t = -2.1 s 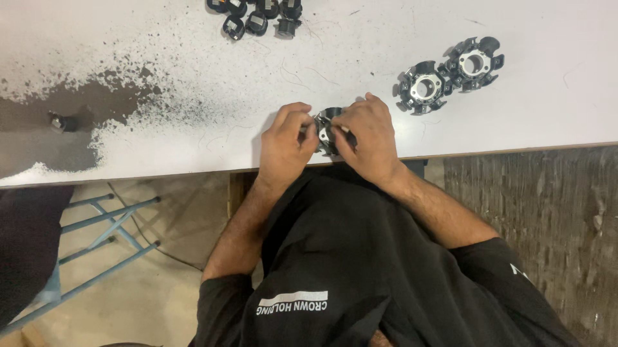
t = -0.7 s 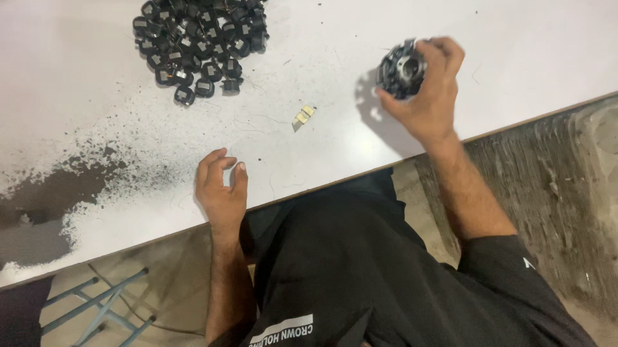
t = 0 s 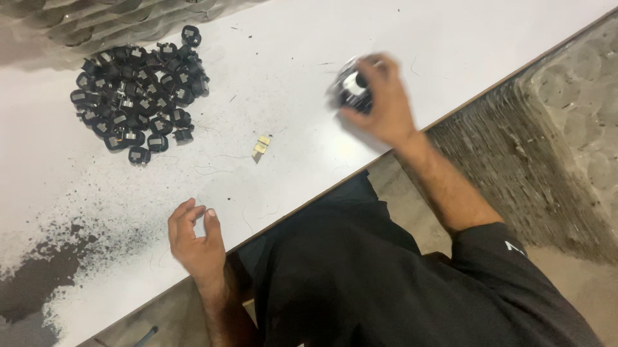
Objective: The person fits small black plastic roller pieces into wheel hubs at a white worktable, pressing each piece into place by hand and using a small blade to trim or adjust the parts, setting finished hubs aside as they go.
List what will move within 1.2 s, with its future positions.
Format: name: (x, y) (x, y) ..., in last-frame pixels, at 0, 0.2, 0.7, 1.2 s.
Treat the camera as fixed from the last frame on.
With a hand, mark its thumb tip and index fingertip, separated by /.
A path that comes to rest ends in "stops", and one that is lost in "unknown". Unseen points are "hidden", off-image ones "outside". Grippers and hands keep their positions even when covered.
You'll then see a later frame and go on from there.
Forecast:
black and silver wheel hub: (355, 87) outside hidden hidden
black and silver wheel hub: (351, 93) outside hidden hidden
black and silver wheel hub: (351, 93) outside hidden hidden
left hand: (210, 212)/(203, 209) (212, 212)/(203, 209) (213, 211)/(204, 209) (196, 230)/(181, 227)
right hand: (344, 114)/(364, 66) (429, 55)/(498, 9) (326, 132)/(346, 87) (313, 158)/(305, 135)

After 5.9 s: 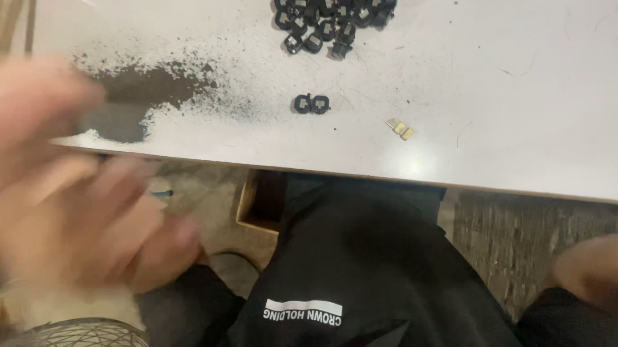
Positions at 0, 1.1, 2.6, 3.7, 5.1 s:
small blade with yellow tape: (401, 128) (403, 142) (378, 171) (378, 177) (395, 139)
small black plastic roller: (320, 104) (371, 149) (373, 156) (370, 154) (368, 152)
right hand: (527, 148)/(534, 141) (407, 153)/(405, 147) (376, 175)/(382, 168) (373, 174)/(376, 166) (381, 169)/(386, 150)

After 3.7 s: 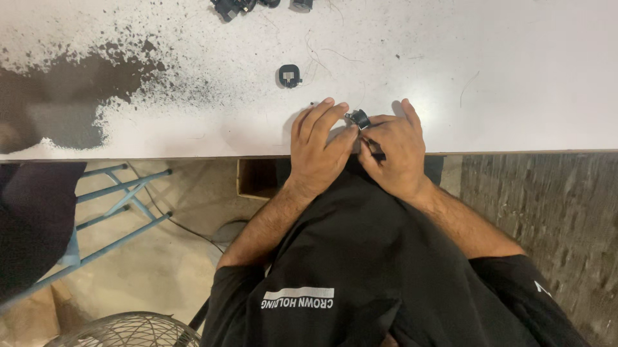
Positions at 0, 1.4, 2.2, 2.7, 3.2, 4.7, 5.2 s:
small blade with yellow tape: (370, 146) (386, 99) (374, 108) (371, 109) (379, 114) (383, 105) (376, 104)
small black plastic roller: (358, 120) (355, 118) (356, 124) (356, 125) (356, 125) (436, 45) (436, 45)
small black plastic roller: (289, 75) (289, 75) (289, 75) (289, 75) (289, 75) (334, 96) (360, 125)
left hand: (353, 131)/(351, 129) (345, 124)/(341, 111) (338, 131)/(336, 132) (346, 133)/(343, 131) (344, 133)/(337, 130) (341, 109)/(332, 83) (345, 136)/(352, 114)
right hand: (364, 142)/(366, 134) (372, 135)/(376, 113) (356, 139)/(366, 120) (356, 140)/(364, 120) (365, 141)/(371, 127) (373, 139)/(373, 117) (361, 139)/(368, 114)

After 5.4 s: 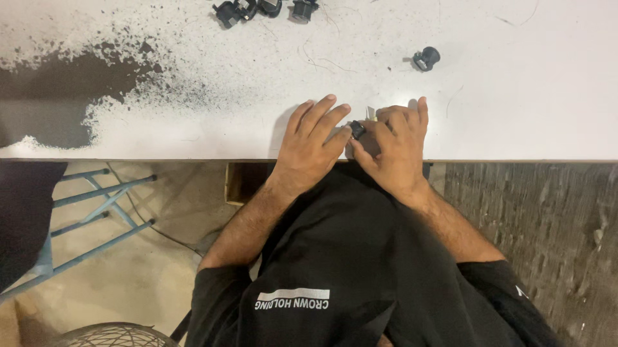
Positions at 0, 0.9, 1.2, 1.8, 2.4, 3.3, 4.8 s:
small blade with yellow tape: (371, 116) (364, 151) (363, 153) (359, 151) (362, 136) (366, 116) (357, 145)
small black plastic roller: (356, 129) (351, 129) (354, 130) (349, 129) (348, 130) (361, 133) (345, 136)
left hand: (345, 135)/(345, 131) (345, 140)/(342, 140) (348, 142)/(346, 140) (342, 143)/(343, 137) (330, 141)/(331, 132) (345, 145)/(345, 137) (341, 147)/(337, 144)
right hand: (354, 144)/(363, 122) (359, 151)/(362, 143) (358, 153)/(362, 147) (359, 153)/(360, 153) (364, 147)/(358, 142) (351, 148)/(360, 129) (360, 157)/(360, 151)

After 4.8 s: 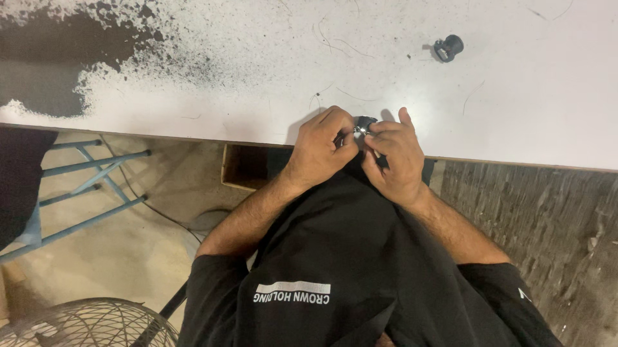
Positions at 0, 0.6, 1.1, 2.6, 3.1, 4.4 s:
small blade with yellow tape: (367, 135) (415, 90) (417, 88) (394, 108) (379, 102) (374, 145)
small black plastic roller: (364, 125) outside stops
small black plastic roller: hidden hidden (339, 75) (349, 66) stops
left hand: (350, 135)/(347, 132) (369, 0)/outside (340, 123)/(343, 71) (365, 126)/(350, 111) (366, 140)/(357, 134) (355, 135)/(357, 130)
right hand: (368, 147)/(370, 141) (417, 98)/(422, 86) (416, 98)/(424, 87) (391, 137)/(387, 119) (364, 137)/(372, 112) (371, 144)/(375, 139)

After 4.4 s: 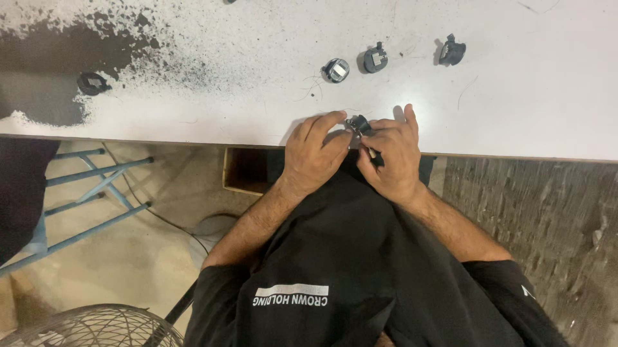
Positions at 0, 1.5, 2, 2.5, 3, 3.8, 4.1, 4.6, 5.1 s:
small blade with yellow tape: (366, 147) (360, 134) (369, 106) (370, 108) (371, 109) (369, 108) (373, 107) (383, 119) (365, 141)
left hand: (347, 138)/(348, 133) (342, 135)/(340, 127) (350, 125)/(347, 118) (337, 133)/(337, 132) (338, 133)/(337, 132) (350, 132)/(346, 129) (334, 128)/(330, 124) (346, 132)/(350, 109) (343, 133)/(337, 129)
right hand: (364, 147)/(366, 142) (364, 142)/(362, 139) (356, 139)/(361, 117) (353, 141)/(362, 120) (351, 140)/(363, 122) (353, 142)/(363, 121) (356, 139)/(364, 119) (374, 136)/(375, 130) (362, 145)/(365, 138)

